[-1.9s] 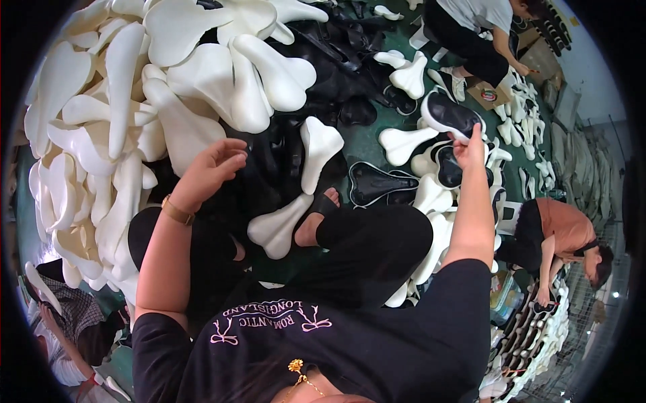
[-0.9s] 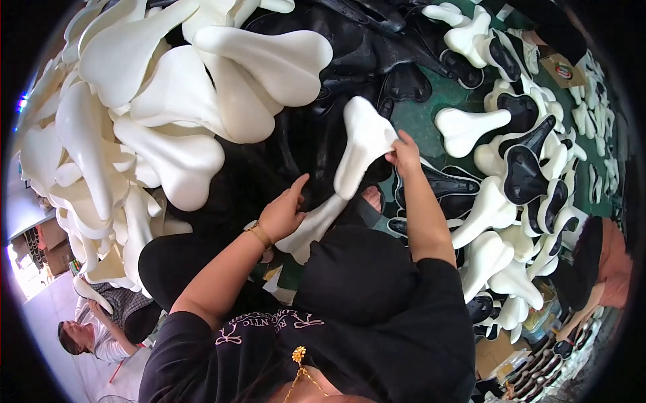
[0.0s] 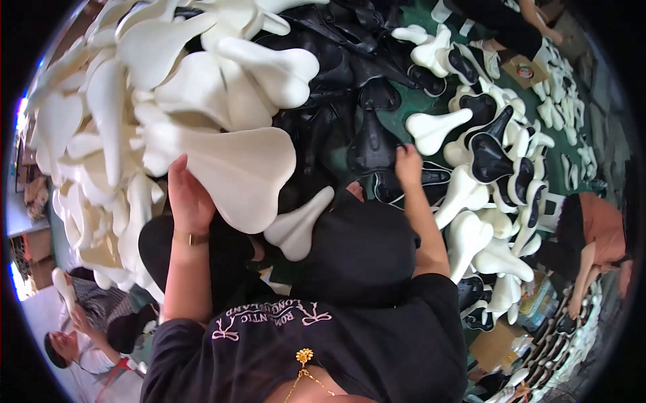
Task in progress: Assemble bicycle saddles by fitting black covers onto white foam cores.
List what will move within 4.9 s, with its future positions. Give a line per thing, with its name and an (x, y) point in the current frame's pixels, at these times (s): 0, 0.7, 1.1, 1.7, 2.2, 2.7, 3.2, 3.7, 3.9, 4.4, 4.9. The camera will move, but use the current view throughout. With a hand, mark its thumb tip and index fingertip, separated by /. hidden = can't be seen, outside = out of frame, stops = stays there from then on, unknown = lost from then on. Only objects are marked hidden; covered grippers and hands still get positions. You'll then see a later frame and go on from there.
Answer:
white foam saddle core: (237, 171) (197, 287) (210, 295) (215, 288) (236, 272) (256, 213) (289, 234) (297, 229) (291, 231) (339, 163) (495, 97)
black saddle shell: (372, 144) (279, 246) (262, 231) (260, 230) (270, 221) (297, 191) (290, 183) (290, 183) (286, 179) (376, 129) (510, 98)
left hand: (183, 157)/(206, 143) (200, 185)/(243, 179) (208, 183)/(244, 179) (248, 209)/(249, 186) (247, 216)/(245, 183) (269, 199)/(273, 180) (289, 209)/(274, 186) (285, 210)/(277, 188) (283, 210)/(259, 180) (307, 180)/(296, 162) (295, 244)/(297, 217)
right hand: (398, 148)/(403, 145) (337, 259)/(337, 242) (308, 230)/(306, 218) (299, 220)/(296, 212) (309, 218)/(305, 203) (343, 183)/(331, 179) (301, 224)/(320, 165) (316, 228)/(321, 164) (308, 234)/(320, 169) (419, 149)/(396, 148) (515, 122)/(502, 118)

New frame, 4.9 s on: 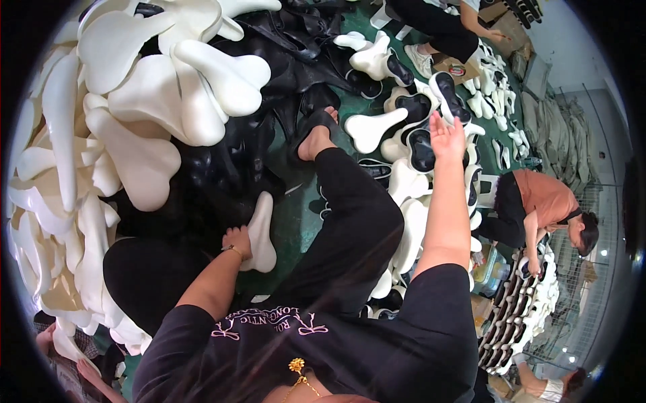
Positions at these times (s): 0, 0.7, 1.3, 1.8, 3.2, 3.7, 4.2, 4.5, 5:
white foam saddle core: (437, 98) (363, 103) stops
white foam saddle core: (259, 237) (202, 212) (114, 180) (204, 231) (181, 223) (183, 248) (171, 265) (183, 253) (182, 257)
black saddle shell: hidden hidden (236, 154) (296, 179) (210, 172) (207, 176) (199, 181) (204, 177) (209, 186)
left hand: (251, 252)/(248, 225) (244, 200)/(203, 165) (113, 188)/(113, 162) (226, 237)/(216, 193) (149, 159)/(187, 135) (148, 163)/(194, 143) (159, 164)/(187, 152) (164, 162)/(183, 149) (163, 160)/(174, 146)
right hand: (455, 118)/(443, 115) (237, 146)/(229, 152) (233, 167)/(244, 159) (325, 195)/(328, 181) (243, 250)/(231, 211) (224, 249)/(207, 213) (202, 263)/(187, 225) (217, 262)/(207, 223) (245, 204)/(292, 140)

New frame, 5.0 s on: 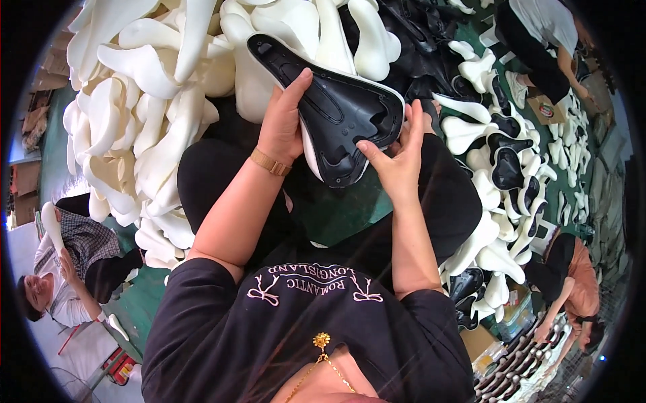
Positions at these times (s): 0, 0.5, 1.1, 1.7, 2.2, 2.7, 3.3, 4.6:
white foam saddle core: (308, 151) (313, 151) (333, 154) (359, 151) (523, 118) (533, 100) (533, 100) hidden
black saddle shell: (338, 113) (352, 120) (366, 118) (366, 133) (528, 111) hidden hidden hidden
white foam saddle core: (373, 42) (373, 42) (373, 42) (373, 42) (373, 42) (373, 42) (373, 42) (340, 96)
left hand: (306, 73)/(316, 69) (317, 73)/(338, 80) (355, 111)/(349, 105) (314, 69)/(310, 55) (336, 116)/(338, 104) (330, 117)/(331, 109) (351, 101)/(343, 81) (325, 74)/(328, 75)
right hand: (363, 142)/(419, 104) (381, 137)/(416, 106) (377, 153)/(384, 133) (400, 159)/(388, 149) (512, 122)/(508, 121) (474, 118)/(479, 110) (405, 51)/(412, 42) (386, 106)/(384, 103)

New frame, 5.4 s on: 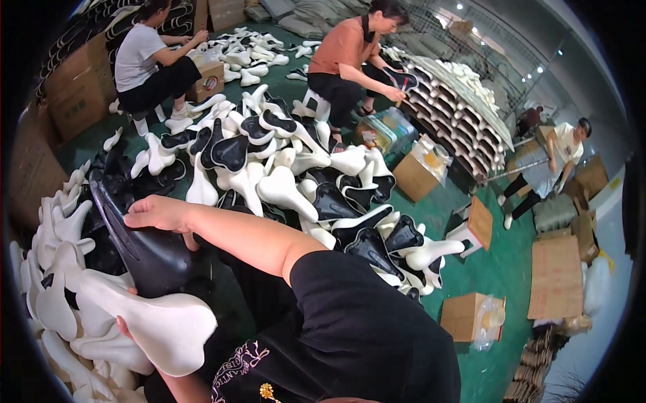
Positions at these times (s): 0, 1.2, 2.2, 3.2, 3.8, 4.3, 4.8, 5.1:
white foam saddle core: (156, 322) (163, 300) (170, 324) (187, 141) hidden hidden hidden hidden
black saddle shell: (141, 242) (136, 292) (137, 301) (181, 133) hidden hidden hidden hidden
white foam saddle core: (121, 352) (121, 352) (121, 352) (121, 352) (124, 342) (127, 355) (140, 341) (149, 329)
black saddle shell: hidden hidden hidden hidden hidden (204, 326) (172, 270) (169, 264)
left hand: (129, 320)/(129, 287) (117, 322)/(121, 294) (124, 312)/(127, 299) (131, 309)/(132, 302) (107, 343)/(83, 350) (100, 338)/(93, 349) (101, 351)/(95, 339) (107, 342)/(109, 325)
right hand: (130, 227)/(127, 228) (171, 314)/(150, 303) (167, 336)/(148, 325) (187, 145)/(187, 150) (178, 295)/(179, 297) (223, 323)/(210, 313) (183, 269)/(176, 265) (180, 270)/(174, 262)

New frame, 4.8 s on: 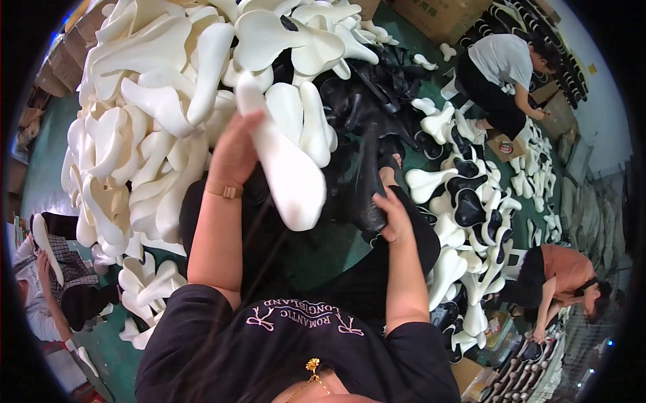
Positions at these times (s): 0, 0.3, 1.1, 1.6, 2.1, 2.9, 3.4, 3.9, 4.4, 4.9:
white foam saddle core: (286, 166) (299, 172) (316, 184) (312, 183) (300, 197) (338, 215) (482, 143) hidden hidden hidden
black saddle shell: (365, 186) (373, 185) (332, 157) (338, 158) (330, 162) (355, 191) (498, 151) hidden hidden hidden
white foam saddle core: (285, 109) (285, 109) (285, 109) (285, 109) (285, 109) (285, 109) (292, 116) (305, 142) (273, 199) (265, 145)
white foam saddle core: (316, 128) (316, 128) (316, 128) (316, 128) (316, 128) (316, 128) (316, 128) (339, 119) (359, 219) (359, 219)
left hand: (257, 112)/(264, 99) (267, 118)/(285, 117) (277, 124)/(308, 118) (293, 135)/(326, 135) (310, 156)/(327, 151) (311, 130)/(315, 133) (280, 114)/(274, 91) (305, 130)/(299, 115) (283, 126)/(291, 142) (244, 100)/(246, 102)
right hand: (371, 202)/(369, 188) (373, 200)/(375, 188) (334, 207)/(336, 184) (314, 201)/(321, 179) (296, 208)/(308, 183) (373, 218)/(370, 203) (493, 164)/(482, 162) (333, 162)/(315, 168) (288, 212)/(286, 176) (339, 190)/(347, 187)

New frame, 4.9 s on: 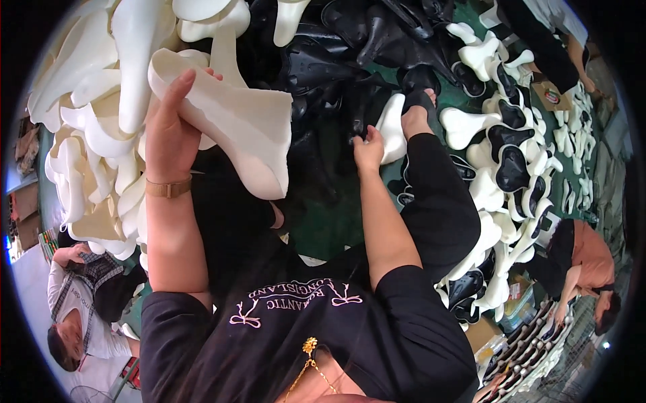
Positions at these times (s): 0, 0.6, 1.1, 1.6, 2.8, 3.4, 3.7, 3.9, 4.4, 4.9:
white foam saddle core: (234, 123) (244, 146) (245, 150) (250, 131) (290, 176) (276, 192) (357, 135) (325, 200) (537, 303) (486, 324)
black saddle shell: hidden hidden (326, 158) (319, 158) (319, 139) (314, 137) (316, 166) (379, 180) (536, 320) (475, 332)
left hand: (184, 75)/(198, 68) (158, 79)/(216, 66) (172, 97)/(201, 84) (187, 78)/(219, 67) (233, 97)/(287, 90) (273, 119)/(287, 108) (281, 131)/(313, 112) (284, 124)/(323, 109) (309, 116)/(324, 105) (300, 119)/(309, 115)
right hand: (359, 136)/(368, 131) (344, 177)/(347, 170) (314, 188)/(334, 172) (334, 177)/(338, 167) (304, 214)/(301, 177) (296, 221)/(296, 184) (336, 205)/(338, 171) (393, 227)/(393, 198) (513, 325)/(519, 305) (474, 309)/(472, 303)

